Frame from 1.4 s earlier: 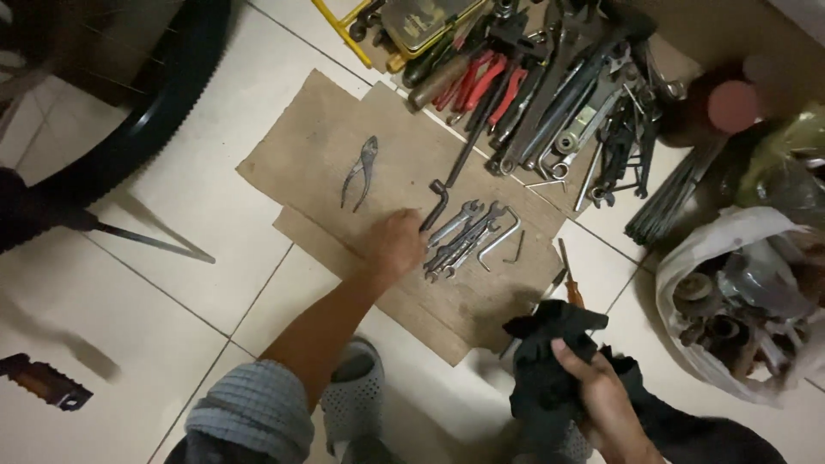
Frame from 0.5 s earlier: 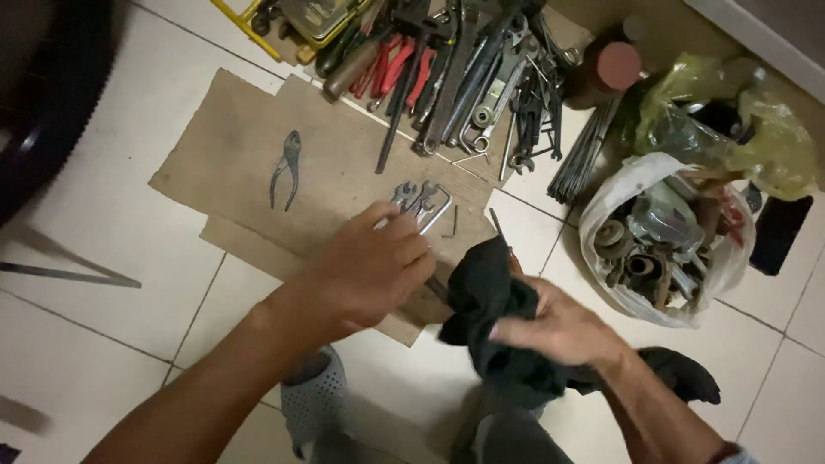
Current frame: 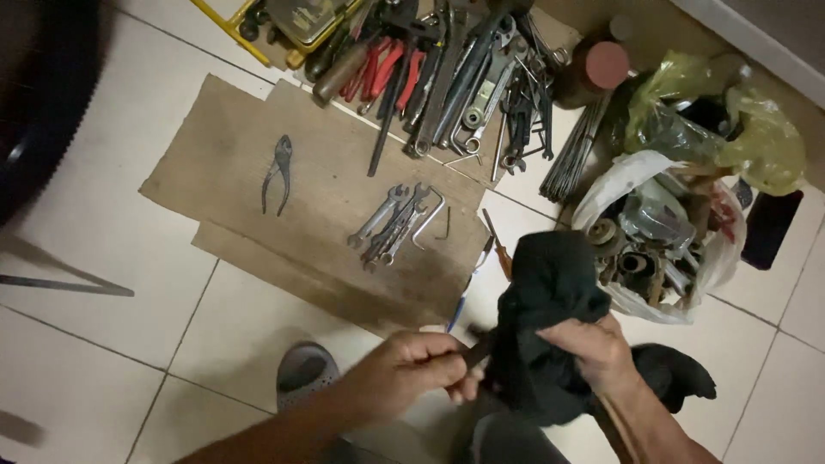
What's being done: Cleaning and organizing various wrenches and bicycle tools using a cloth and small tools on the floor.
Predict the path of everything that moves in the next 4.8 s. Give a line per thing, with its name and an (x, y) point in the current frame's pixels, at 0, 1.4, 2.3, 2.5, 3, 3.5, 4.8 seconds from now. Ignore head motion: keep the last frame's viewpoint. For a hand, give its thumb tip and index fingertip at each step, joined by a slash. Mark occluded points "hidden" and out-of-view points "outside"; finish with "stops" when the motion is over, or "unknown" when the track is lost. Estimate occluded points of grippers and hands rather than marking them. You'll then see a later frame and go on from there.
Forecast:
black cleaning cloth: (548, 322) (503, 317) (494, 319) (481, 318) (496, 351) (479, 341) (486, 325)
dark L-shaped socket wrench: (480, 351) (469, 264) (456, 303) (460, 304) (468, 307) hidden (260, 146)
left hand: (452, 360)/(466, 369) (451, 281)/(450, 274) (456, 316)/(456, 305) (443, 298)/(435, 302) (435, 304)/(441, 301) (419, 283)/(429, 287) (258, 146)/(253, 151)
right hand: (549, 332)/(536, 308) (502, 307)/(492, 293) (477, 348)/(480, 345) (462, 346)/(477, 355) (501, 366)/(493, 351) (474, 347)/(467, 333) (483, 341)/(483, 326)

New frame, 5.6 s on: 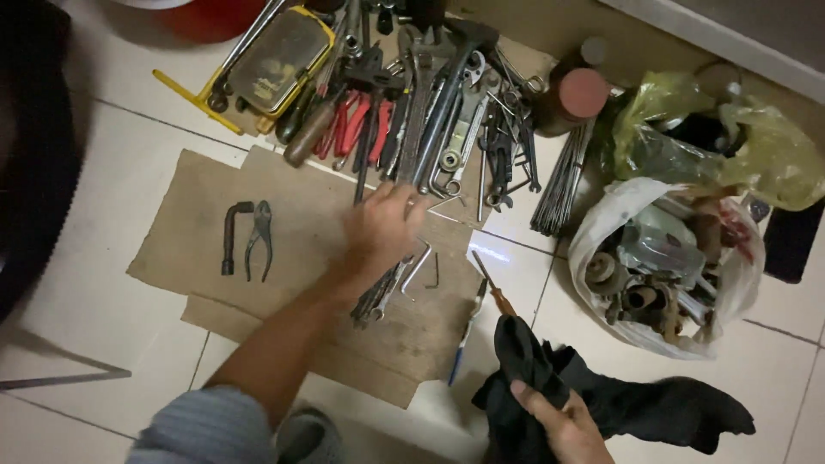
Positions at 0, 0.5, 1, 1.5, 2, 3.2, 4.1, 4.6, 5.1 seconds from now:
black cleaning cloth: (522, 380) (537, 385) (540, 383) (554, 386) (512, 356) (561, 365) (495, 361) (500, 368) (490, 359)
long silver combination wrench: (481, 186) (481, 186) (492, 177) (491, 228) (530, 298) (463, 334) (505, 322) (493, 365) (471, 304)
left hand: (410, 195)/(406, 193) (468, 199)/(461, 197) (509, 203)/(491, 198) (465, 257)/(470, 269) (478, 369)/(480, 378) (440, 363)/(431, 385) (468, 359)/(462, 344) (493, 309)/(488, 314) (473, 277)/(472, 285)
right hand: (523, 392)/(513, 392) (533, 393)/(525, 395) (539, 391)/(528, 385) (564, 356)/(542, 365) (513, 330)/(499, 332) (556, 343)/(551, 350) (505, 333)/(498, 334) (477, 374)/(495, 342) (480, 382)/(491, 341)

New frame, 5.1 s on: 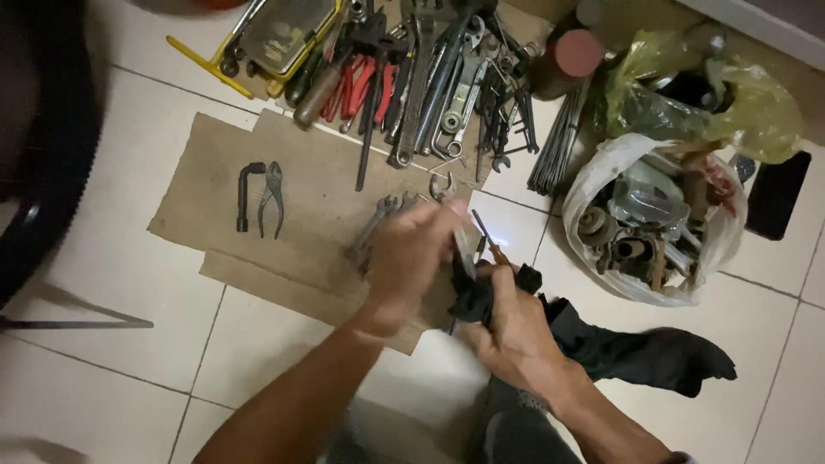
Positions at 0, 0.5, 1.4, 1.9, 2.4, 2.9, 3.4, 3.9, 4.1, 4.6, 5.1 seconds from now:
black cleaning cloth: (480, 294) (463, 329) outside outside outside outside (622, 402) (596, 414) outside (608, 400) (574, 456)
long silver combination wrench: (462, 242) (432, 228) (380, 350) (402, 412) outside outside (501, 450) outside outside (547, 440) (496, 443)
left hand: (462, 207)/(462, 220) (446, 216)/(471, 234) (394, 362)/(445, 342) (410, 417)/(470, 411) outside outside outside outside outside outside outside/(520, 458)
right hand: (471, 315)/(480, 277) (442, 307)/(447, 271) outside/(510, 423) outside/(519, 447) outside outside outside/(695, 279) (582, 409)/(583, 345) outside (613, 388)/(639, 314) (611, 439)/(557, 377)

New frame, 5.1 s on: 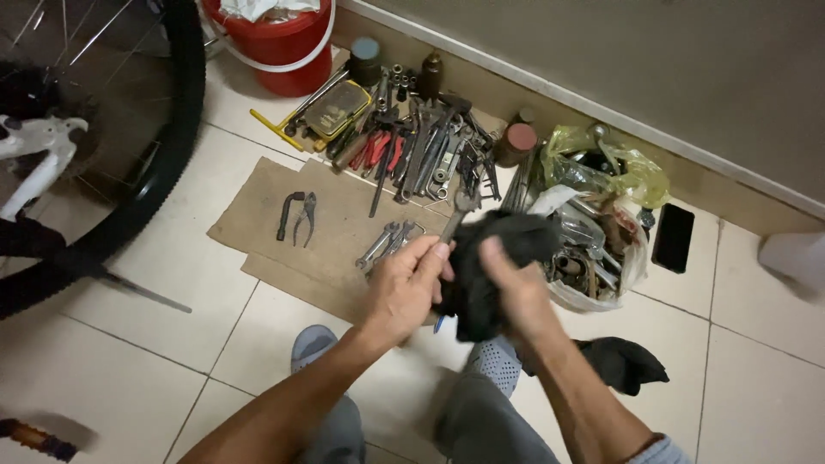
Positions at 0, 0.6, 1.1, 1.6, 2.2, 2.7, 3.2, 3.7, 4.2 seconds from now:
black cleaning cloth: (487, 271) (489, 260) (472, 279) (484, 292) (479, 308) (461, 274) (448, 276) (454, 344) (455, 332)
long silver combination wrench: (446, 235) (450, 249) (433, 250) (440, 257) (431, 256) (437, 237) (418, 236) (342, 241) (331, 218)
left hand: (443, 249)/(458, 254) (474, 272)/(459, 264) (457, 257)/(446, 260) (453, 255)/(443, 259) (445, 250)/(439, 255) (441, 244)/(447, 239) (427, 237)/(428, 252) (345, 240)/(346, 240) (329, 227)/(329, 229)
right hand: (496, 240)/(479, 239) (494, 213)/(487, 228) (491, 266)/(499, 255) (539, 256)/(502, 256) (516, 306)/(503, 291) (476, 273)/(463, 256) (437, 304)/(448, 293) (454, 338)/(458, 332) (459, 322)/(456, 318)

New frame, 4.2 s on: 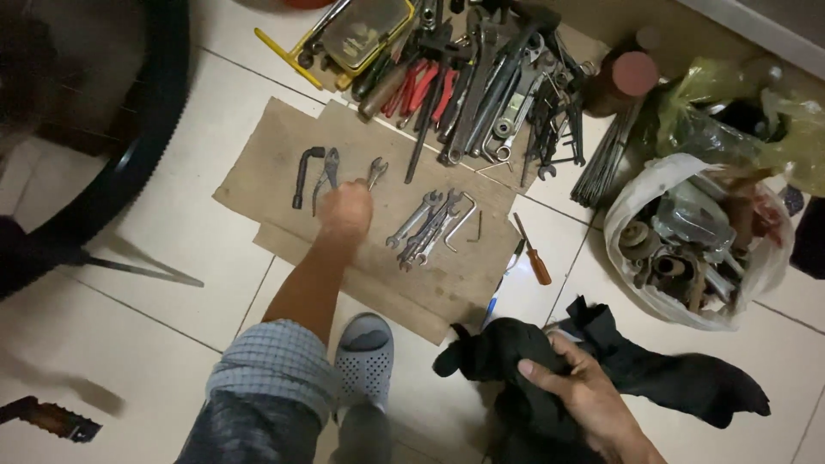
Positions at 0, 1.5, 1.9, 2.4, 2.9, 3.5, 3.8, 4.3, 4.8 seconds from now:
black cleaning cloth: (518, 376) (502, 334) (504, 326) (501, 286) (532, 253) (516, 291) (550, 265) (518, 298) (559, 269)
small shiny open-end wrench: hidden (439, 239) (437, 242) (504, 249) (511, 269) (477, 281) (515, 280) (479, 278) (510, 236)
left hand: (359, 196)/(361, 197) (425, 265)/(413, 257) (425, 270)/(421, 274) (484, 293)/(486, 302) (499, 295)/(503, 305) (460, 275)/(466, 277) (501, 289)/(507, 290) (453, 267)/(457, 279) (485, 267)/(498, 277)
right hand: (524, 367)/(520, 354) (526, 305)/(511, 306) (526, 290)/(517, 286) (490, 270)/(511, 269) (524, 244)/(551, 246) (514, 296)/(508, 263) (539, 246)/(556, 222) (511, 303)/(520, 282) (599, 233)/(609, 221)

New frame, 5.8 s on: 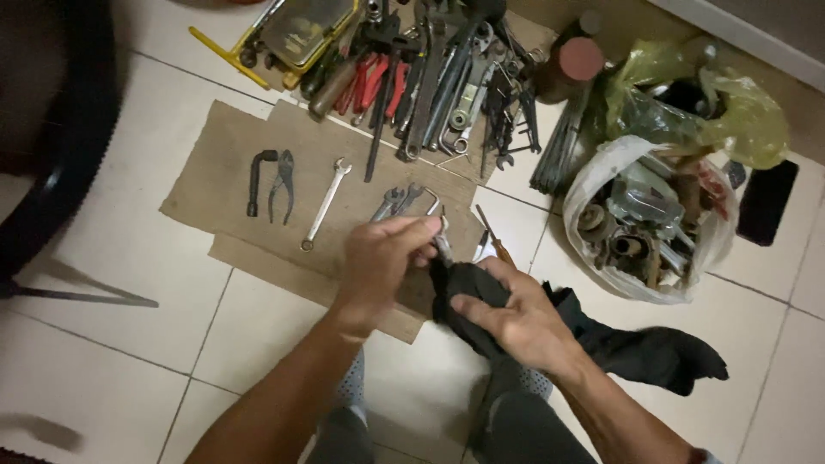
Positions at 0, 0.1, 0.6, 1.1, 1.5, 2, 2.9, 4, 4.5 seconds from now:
black cleaning cloth: (472, 303) (474, 296) (462, 272) (468, 286) (464, 297) (480, 338) (483, 325) (498, 256) (517, 272)
small shiny open-end wrench: (443, 247) (445, 246) (436, 234) (429, 247) (426, 253) (345, 201) (340, 208) stops
small gray open-end wrench: (376, 218) (376, 218) (376, 218) (376, 218) (376, 218) (376, 218) (372, 219) hidden (469, 267)
left hand: (436, 221)/(434, 222) (434, 221)/(433, 223) (424, 200)/(427, 205) (417, 227)/(437, 236) (422, 235)/(441, 254) (352, 201)/(349, 210) (362, 234)/(356, 234) (481, 284)/(481, 284) (436, 261)/(447, 270)
right hand: (459, 299)/(468, 299) (460, 297)/(467, 297) (454, 285)/(461, 257) (468, 309)/(455, 268) (474, 318)/(442, 280) (466, 332)/(467, 305) (487, 305)/(483, 299) (495, 242)/(507, 238) (503, 284)/(494, 262)

